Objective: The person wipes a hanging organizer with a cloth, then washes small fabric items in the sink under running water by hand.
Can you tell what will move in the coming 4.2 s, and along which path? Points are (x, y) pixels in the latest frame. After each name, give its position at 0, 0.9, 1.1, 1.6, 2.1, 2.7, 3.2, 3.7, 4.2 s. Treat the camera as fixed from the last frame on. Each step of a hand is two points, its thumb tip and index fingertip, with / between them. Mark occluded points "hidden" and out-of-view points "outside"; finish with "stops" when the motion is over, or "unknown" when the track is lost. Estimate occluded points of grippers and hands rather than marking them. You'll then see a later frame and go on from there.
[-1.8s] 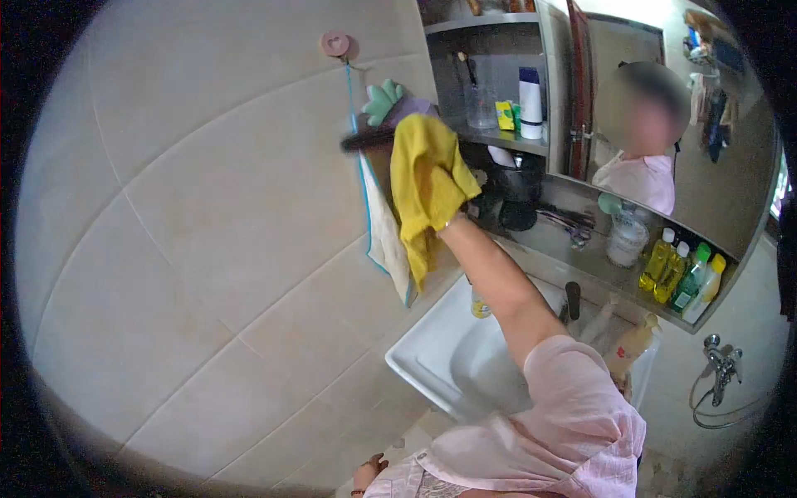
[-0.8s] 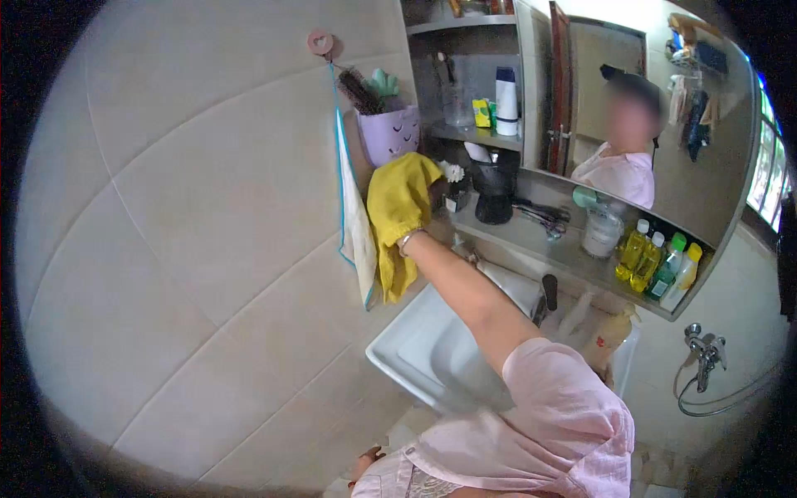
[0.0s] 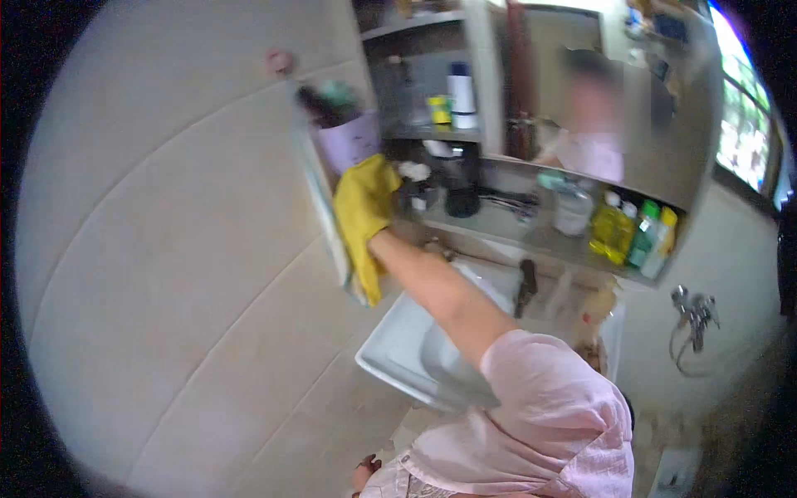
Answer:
yellow cleaning cloth: (364, 209) (461, 361) (466, 366) (579, 392) (578, 416) (578, 436) (628, 493) (635, 467) (609, 403)
bunch of beige stockings: hidden (609, 376) (609, 376) (609, 376) (609, 376) (609, 376) (586, 406) (566, 397) (523, 347)
left hand: (385, 461)/(378, 455) (384, 340)/(400, 339) (373, 284)/(390, 291) (503, 313)/(500, 305) (567, 364)/(574, 358) (548, 380)/(566, 375) (600, 395)/(607, 377) (563, 392)/(574, 390) (503, 322)/(526, 327)
right hand: (354, 183)/(362, 176) (474, 340)/(475, 330) (507, 358)/(509, 345) (592, 374)/(597, 356) (602, 388)/(607, 373) (650, 451)/(641, 428) (667, 494)/(672, 467) (671, 439)/(667, 425) (577, 360)/(579, 378)

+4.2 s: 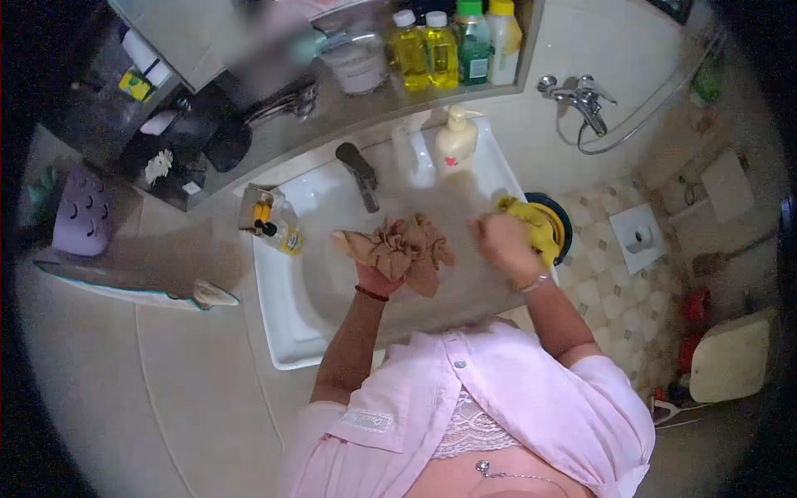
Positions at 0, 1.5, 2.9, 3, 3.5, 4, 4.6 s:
yellow cleaning cloth: (536, 228) (521, 238) stops
bunch of beige stockings: (401, 249) (383, 245) hidden hidden (400, 256) (383, 253) (394, 236)
left hand: (360, 234)/(389, 221) (394, 265)/(389, 257) (404, 251)/(390, 239) (410, 252)/(397, 241) (404, 258)/(392, 250) (380, 240)/(388, 238) (373, 237)/(392, 233)
right hand: (473, 223)/(488, 237) (386, 265)/(384, 249) (369, 250)/(372, 243) (378, 242)/(381, 234) (408, 248)/(413, 244) (383, 247)/(392, 248) (384, 223)/(396, 221)

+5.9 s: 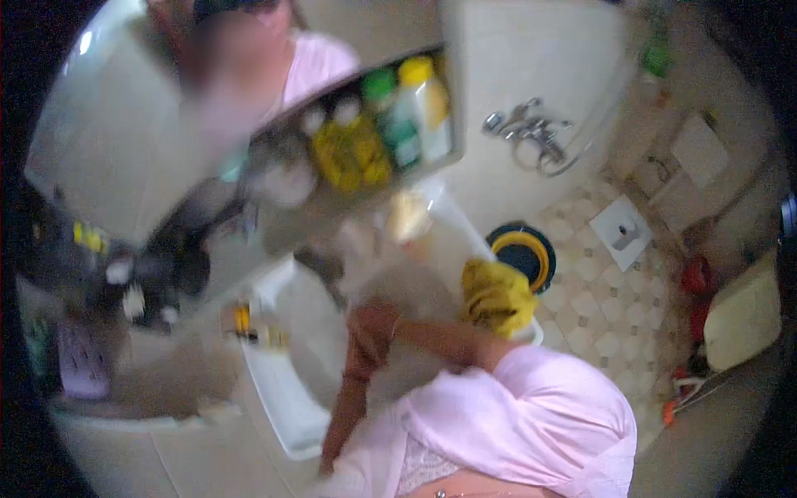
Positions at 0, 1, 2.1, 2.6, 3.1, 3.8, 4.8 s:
bunch of beige stockings: hidden (388, 338) (383, 329) (363, 327) (361, 336) (370, 336) (377, 327)
left hand: (354, 326)/(371, 315) (339, 352)/(334, 354) (392, 352)/(380, 334) (367, 336)/(368, 325) (383, 350)/(366, 335) (362, 339)/(356, 332) (381, 332)/(377, 317)
right hand: (349, 331)/(357, 326) (406, 325)/(399, 317) (390, 334)/(392, 320) (347, 349)/(349, 339) (383, 336)/(372, 315) (371, 326)/(372, 316) (372, 333)/(372, 315)

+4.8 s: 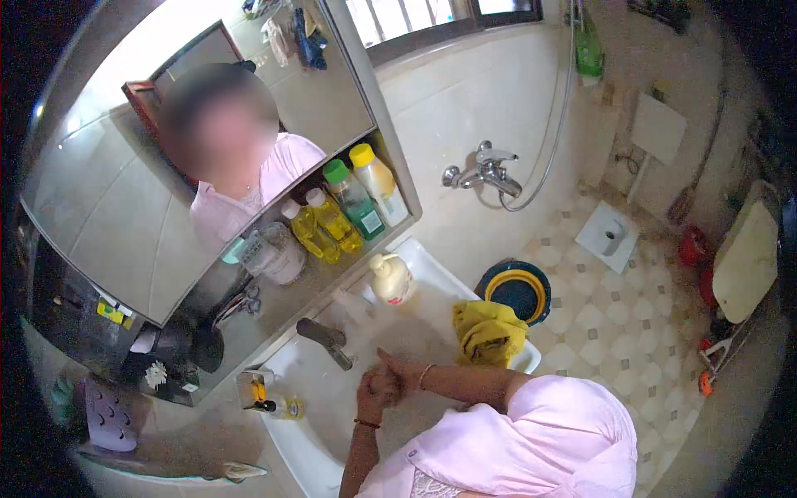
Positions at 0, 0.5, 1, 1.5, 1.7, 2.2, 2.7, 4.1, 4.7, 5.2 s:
bunch of beige stockings: (382, 380) (365, 386) hidden hidden hidden hidden (376, 441) (371, 473) (371, 471) (368, 467)
left hand: (387, 383)/(380, 370) (350, 390)/(366, 369) (374, 386)/(379, 374) (390, 388)/(392, 387) (398, 390)/(398, 389) (385, 382)/(380, 383) (373, 432)/(373, 433) (345, 484)/(348, 482) (345, 481)/(347, 479) (342, 474)/(343, 474)
right hand: (379, 386)/(376, 370) (365, 389)/(367, 380) (362, 426)/(359, 422) (373, 424)/(371, 421) (383, 424)/(380, 421) (386, 419)/(381, 416) (387, 394)/(384, 388) (389, 413)/(375, 408) (424, 399)/(421, 395) (373, 368)/(372, 365)

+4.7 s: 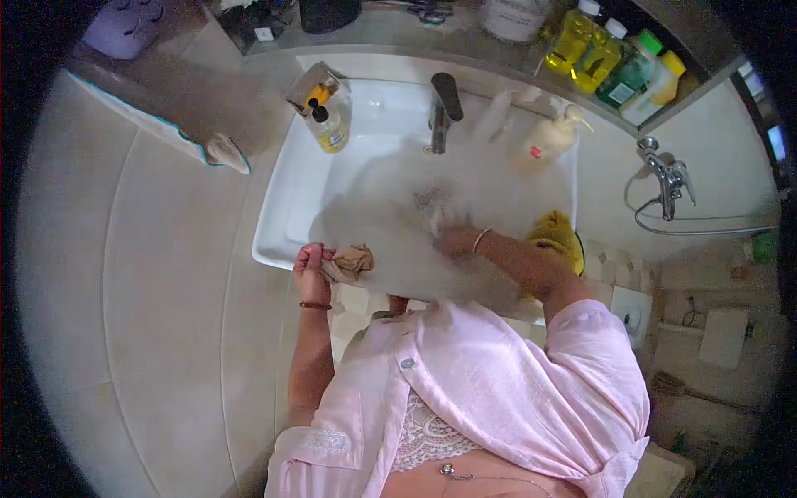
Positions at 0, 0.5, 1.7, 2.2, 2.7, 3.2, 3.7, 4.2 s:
bunch of beige stockings: (350, 260) (350, 254) (371, 246) (450, 167) (429, 165) (408, 164) (367, 215) hidden
left hand: (315, 247)/(319, 247) (320, 238)/(320, 238) (341, 222)/(346, 222) (443, 160)/(451, 158) (451, 155)/(446, 158) (360, 180)/(357, 165) (388, 161)/(388, 162) (441, 153)/(444, 153)
right hand: (446, 245)/(445, 238) (457, 177)/(456, 174) (408, 151)/(414, 159) (477, 146)/(462, 156) (437, 163)/(439, 155) (416, 143)/(404, 155) (356, 207)/(353, 201) (434, 176)/(430, 163)

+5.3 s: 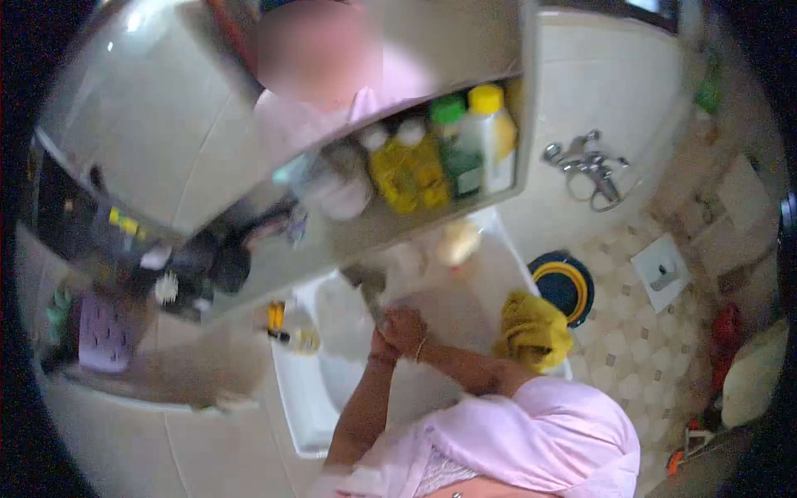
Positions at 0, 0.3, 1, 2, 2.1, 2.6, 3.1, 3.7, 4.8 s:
bunch of beige stockings: hidden hidden hidden hidden hidden (411, 340) (432, 332) (413, 335) (406, 356)
left hand: (385, 321)/(397, 310) (392, 325)/(397, 314) (390, 316)/(408, 310) (403, 306)/(404, 305) (408, 307)/(410, 305) (417, 337)/(414, 331) (413, 308)/(418, 299) (406, 313)/(413, 303) (392, 335)/(390, 329)
right hand: (383, 331)/(390, 321) (389, 327)/(391, 319) (385, 316)/(393, 306) (401, 332)/(387, 317) (402, 343)/(393, 325) (460, 376)/(466, 369) (455, 350)/(454, 345) (434, 350)/(423, 341) (392, 326)/(390, 321)

